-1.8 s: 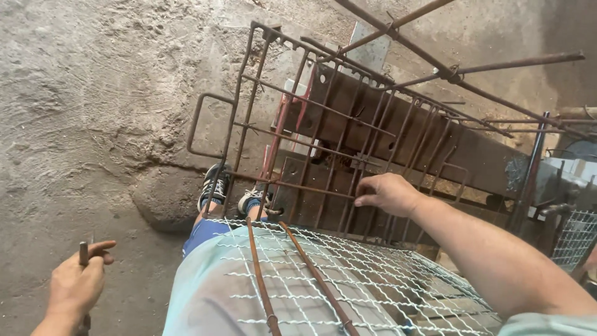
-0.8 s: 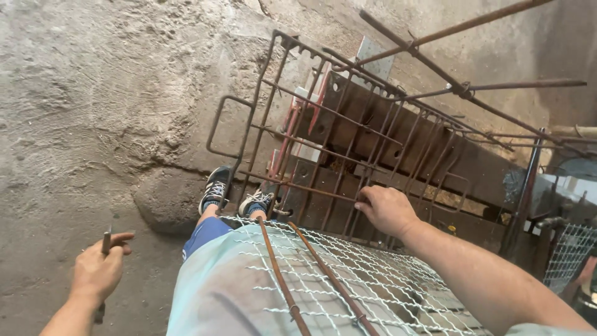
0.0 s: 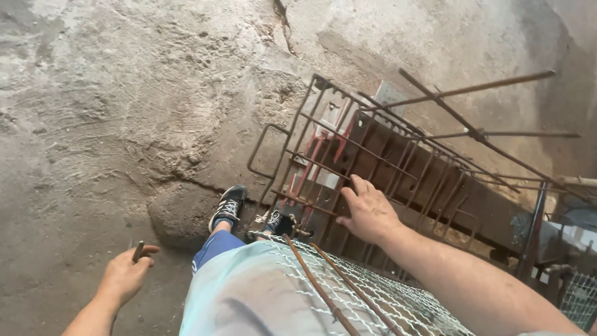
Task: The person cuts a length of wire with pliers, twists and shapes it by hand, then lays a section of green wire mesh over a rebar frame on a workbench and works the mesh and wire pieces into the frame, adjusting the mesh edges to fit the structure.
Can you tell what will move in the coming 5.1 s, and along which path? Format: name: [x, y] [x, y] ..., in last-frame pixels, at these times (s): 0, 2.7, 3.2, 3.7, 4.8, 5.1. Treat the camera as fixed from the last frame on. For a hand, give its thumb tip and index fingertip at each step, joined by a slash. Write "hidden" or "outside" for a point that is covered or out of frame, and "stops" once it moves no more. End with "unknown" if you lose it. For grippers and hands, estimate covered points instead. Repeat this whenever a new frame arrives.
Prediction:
long black pincers: [131, 266] [310, 314] [335, 275] outside outside outside
left hand: [145, 260]/[157, 252] outside [370, 278]/[362, 275] outside outside outside

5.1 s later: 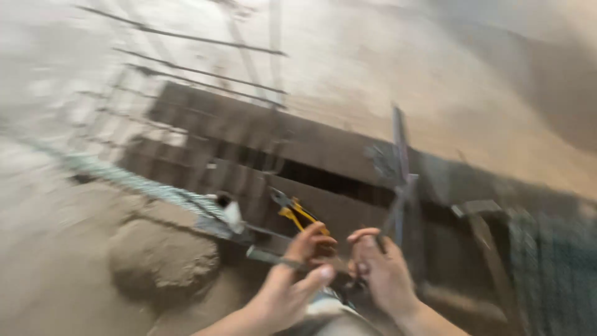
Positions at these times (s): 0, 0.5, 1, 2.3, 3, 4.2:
long black pincers: [347, 275] [359, 231] [360, 214] [354, 202] stops
left hand: [328, 270]/[322, 228] [354, 222]/[356, 218] [362, 200]/[362, 197] [343, 259]/[343, 250] [331, 279]/[331, 271] [316, 299]/[318, 290]
right hand: [362, 237]/[351, 241] [366, 212]/[360, 202] [396, 225]/[388, 202] [483, 191]/[481, 178] [439, 202]/[444, 194] [453, 173]/[450, 170]

